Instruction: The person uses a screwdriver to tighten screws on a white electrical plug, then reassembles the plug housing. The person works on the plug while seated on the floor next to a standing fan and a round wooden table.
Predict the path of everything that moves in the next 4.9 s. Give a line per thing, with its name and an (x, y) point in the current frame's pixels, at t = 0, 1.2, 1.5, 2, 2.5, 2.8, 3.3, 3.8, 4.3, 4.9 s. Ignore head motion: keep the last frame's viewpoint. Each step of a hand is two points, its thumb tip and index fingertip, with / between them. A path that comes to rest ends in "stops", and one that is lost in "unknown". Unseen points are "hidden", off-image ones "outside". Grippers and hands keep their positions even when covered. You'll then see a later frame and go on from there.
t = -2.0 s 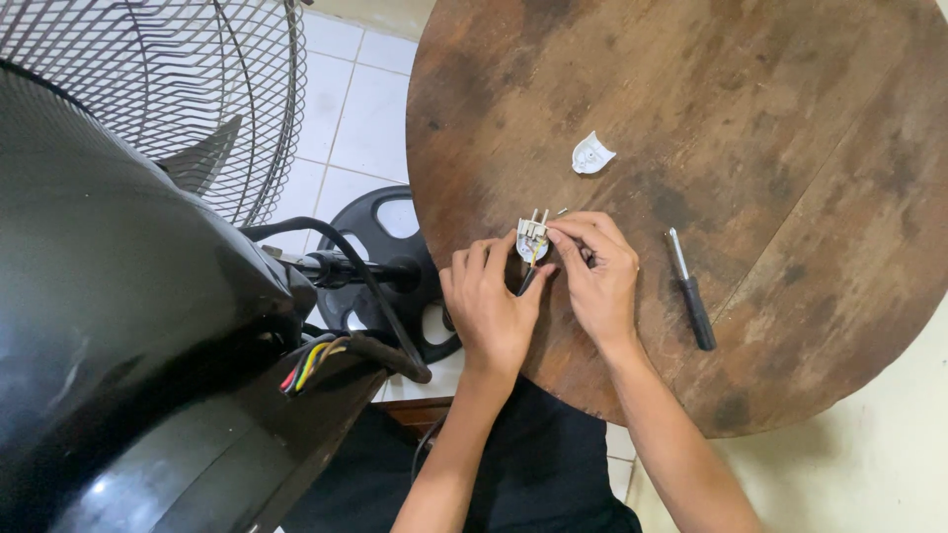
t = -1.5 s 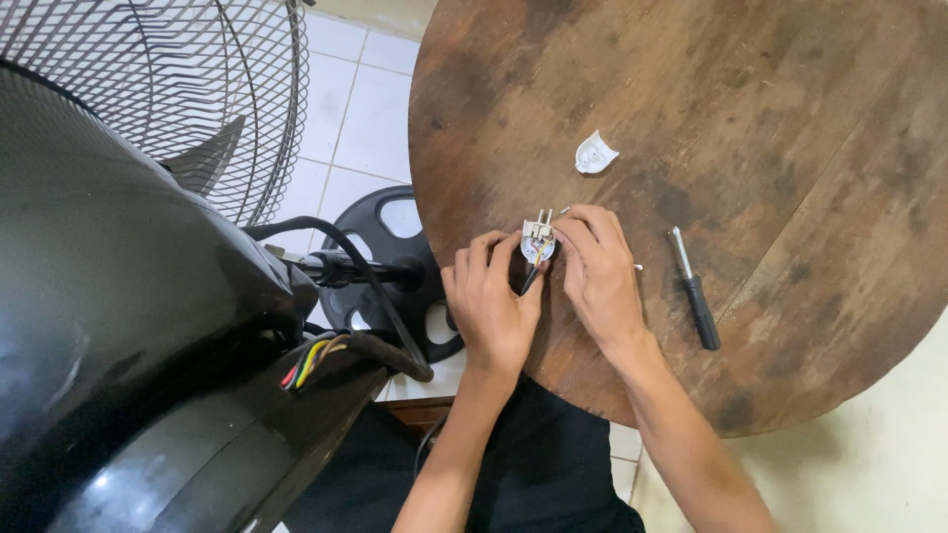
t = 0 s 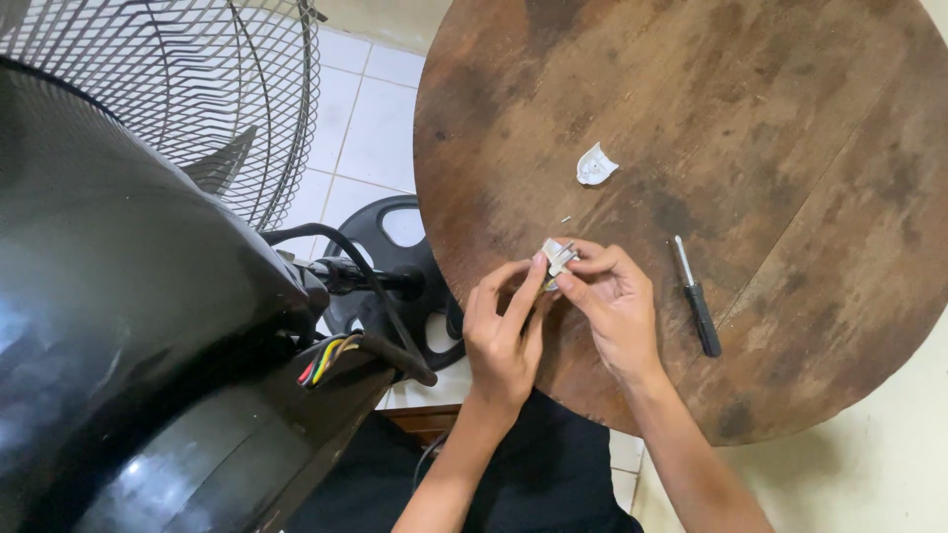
white electrical plug: (557, 261) (554, 360) (555, 364) (560, 366) (559, 366) (562, 372) (561, 364) (552, 365) stops
black power cord: (422, 459) (398, 528) (401, 531) outside outside stops
left hand: (548, 296)/(542, 254) (526, 379)/(530, 364) (529, 385)/(528, 347) (543, 393)/(541, 351) (553, 396)/(545, 347) (546, 397)/(548, 341) (548, 396)/(547, 337) (542, 375)/(548, 349) (532, 371)/(550, 348) (525, 378)/(549, 341)
right hand: (564, 279)/(575, 273) (575, 384)/(581, 354) (581, 387)/(588, 358) (581, 386)/(591, 358) (576, 391)/(591, 362) (580, 399)/(596, 373) (586, 388)/(598, 358) (567, 386)/(574, 366) (561, 412)/(568, 368) (585, 396)/(586, 373)

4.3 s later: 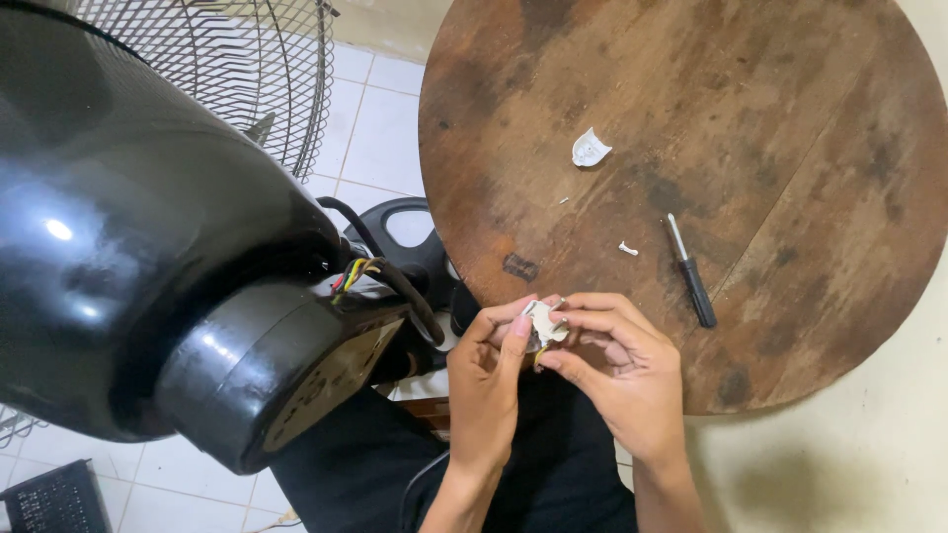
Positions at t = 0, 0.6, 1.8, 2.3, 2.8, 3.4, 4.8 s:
left hand: (525, 321)/(541, 303) (519, 325)/(540, 294) (524, 331)/(531, 307) (524, 332)/(524, 313) (525, 322)/(528, 306) (524, 333)/(530, 315) (542, 352)/(553, 319)
right hand: (553, 355)/(557, 316) (574, 341)/(575, 321) (554, 354)/(556, 316) (552, 344)/(554, 317) (559, 332)/(544, 309) (559, 332)/(552, 309) (572, 350)/(569, 320)

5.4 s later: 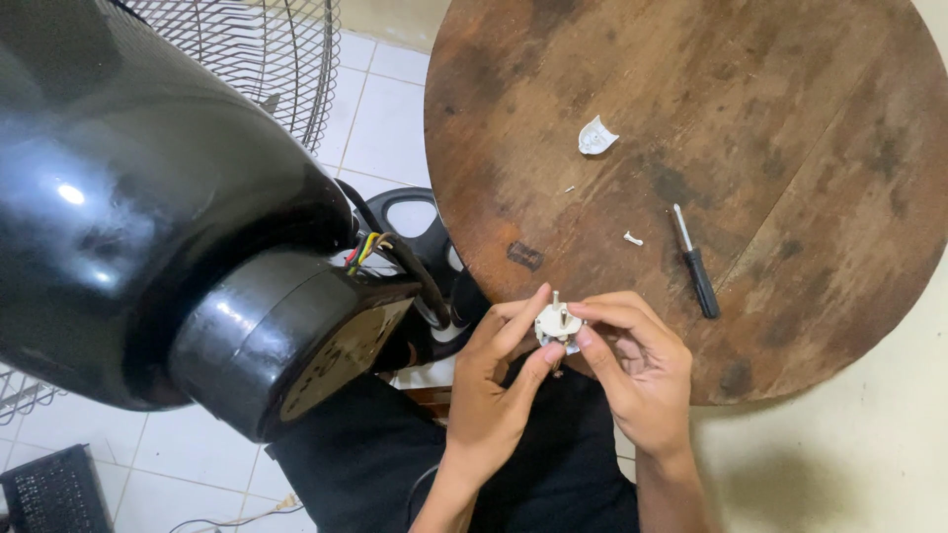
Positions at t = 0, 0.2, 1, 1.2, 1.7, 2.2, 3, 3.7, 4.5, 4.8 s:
white electrical plug: (558, 326) (551, 324) (561, 323) (557, 320) (548, 316) (549, 317) (543, 341) (535, 335) (536, 312) (536, 312)
left hand: (553, 346)/(551, 293) (534, 333)/(539, 294) (529, 334)/(560, 314) (529, 331)/(552, 314) (526, 336)/(535, 294) (534, 336)/(536, 292) (514, 346)/(542, 313) (528, 348)/(533, 305) (516, 314)/(534, 288) (523, 316)/(538, 290)
right hand: (582, 332)/(576, 306) (576, 337)/(567, 310) (574, 340)/(580, 313) (574, 336)/(576, 315) (570, 336)/(570, 310) (568, 337)/(569, 313) (551, 367)/(563, 340) (557, 369)/(575, 306) (553, 326)/(546, 297) (556, 323)/(550, 305)

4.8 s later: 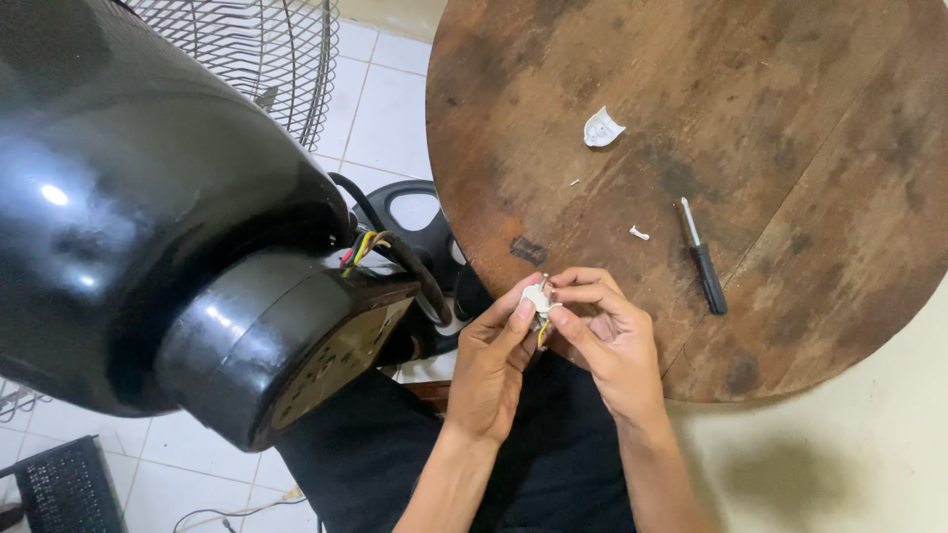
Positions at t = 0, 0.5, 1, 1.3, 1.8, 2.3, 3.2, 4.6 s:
white electrical plug: (538, 302) (527, 303) (520, 297) (524, 299) (527, 304) (535, 305) (523, 285) (542, 317)
small white cord clamp: (638, 232) (638, 232) (638, 232) (638, 232) (638, 232) (638, 232) (620, 234) (587, 274)
left hand: (524, 306)/(540, 280) (533, 300)/(539, 280) (513, 290)/(527, 275) (517, 301)/(529, 278) (534, 309)/(537, 283) (530, 304)/(538, 286) (528, 280)/(521, 265) (536, 314)/(543, 289)
right hand: (558, 313)/(551, 295) (550, 313)/(543, 297) (578, 318)/(579, 285) (546, 317)/(549, 289) (547, 315)/(544, 291) (568, 303)/(561, 282) (627, 240)/(629, 232) (571, 326)/(568, 288)

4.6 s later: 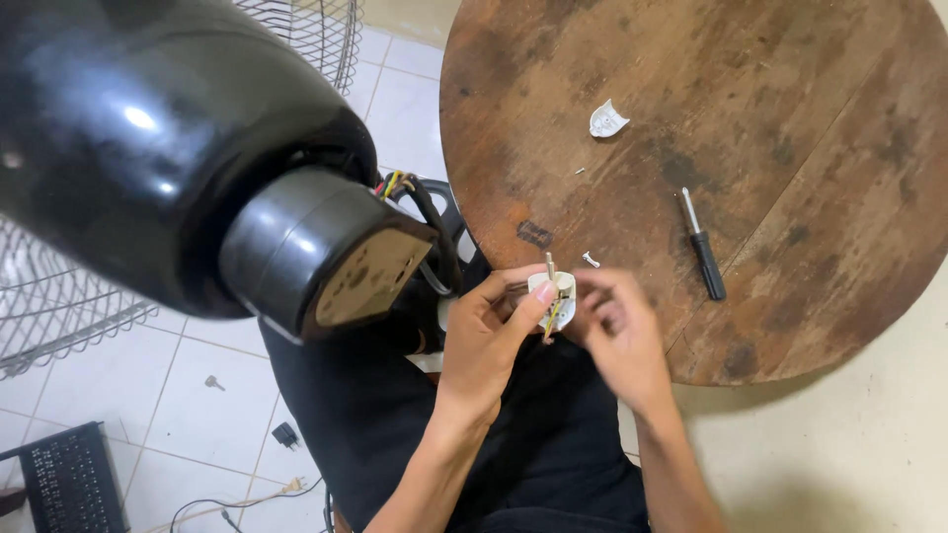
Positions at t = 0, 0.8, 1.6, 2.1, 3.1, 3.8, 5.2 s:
white electrical plug: (552, 296) (524, 325) (527, 336) (514, 324) (529, 338) (524, 310) (554, 289)
small white cord clamp: (591, 259) (591, 259) (591, 259) (591, 259) (591, 259) (591, 259) (556, 310)
black power cord: hidden (554, 421) (562, 416) (571, 421) (562, 427) (550, 416) (533, 397)
left hand: (547, 292)/(554, 272) (530, 337)/(520, 294) (528, 358)/(516, 311) (519, 336)/(506, 298) (527, 352)/(526, 311) (525, 315)/(517, 287) (556, 285)/(553, 270)
right hand: (578, 314)/(576, 277) (545, 481)/(539, 466) (569, 420)/(553, 418) (554, 423)/(561, 398) (574, 384)/(553, 400) (566, 377)/(548, 366) (570, 319)/(569, 315)

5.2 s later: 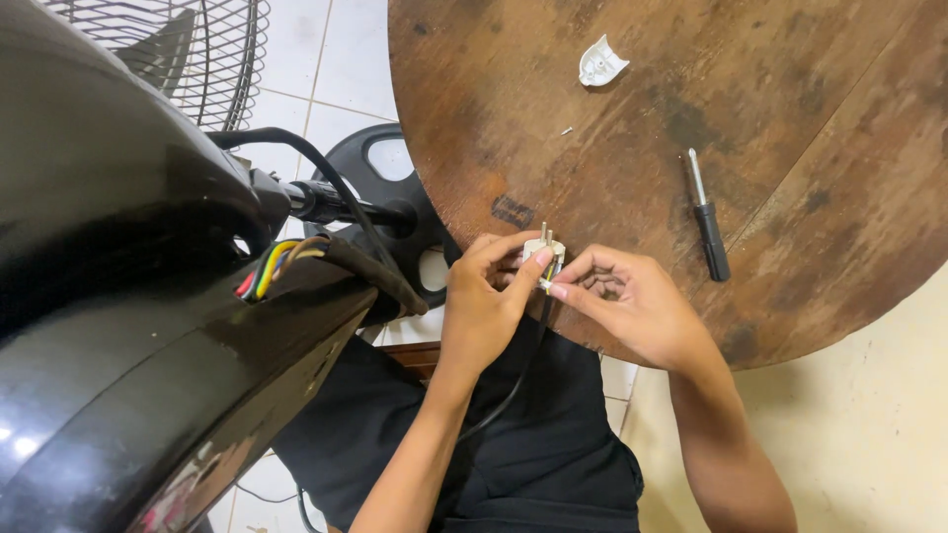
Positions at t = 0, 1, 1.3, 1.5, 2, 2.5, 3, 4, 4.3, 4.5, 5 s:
white electrical plug: (544, 259) (549, 261) (554, 259) (555, 259) (565, 264) (572, 272) stops
black power cord: (518, 381) (502, 379) (506, 377) (509, 376) (497, 382) hidden hidden hidden hidden hidden hidden
left hand: (545, 257)/(543, 237) (552, 265)/(547, 239) (548, 278)/(552, 237) (547, 282)/(550, 239) (553, 294)/(549, 259) (557, 296)/(558, 263) (553, 296)/(556, 258) (555, 286)/(556, 251) (557, 287)/(556, 252) (554, 287)/(549, 249) (551, 290)/(550, 275)
right hand: (560, 292)/(559, 287) (557, 285)/(553, 275) (560, 283)/(558, 273) (561, 281)/(560, 271) (570, 286)/(570, 270) (577, 292)/(575, 270) (575, 292)/(577, 270) stops

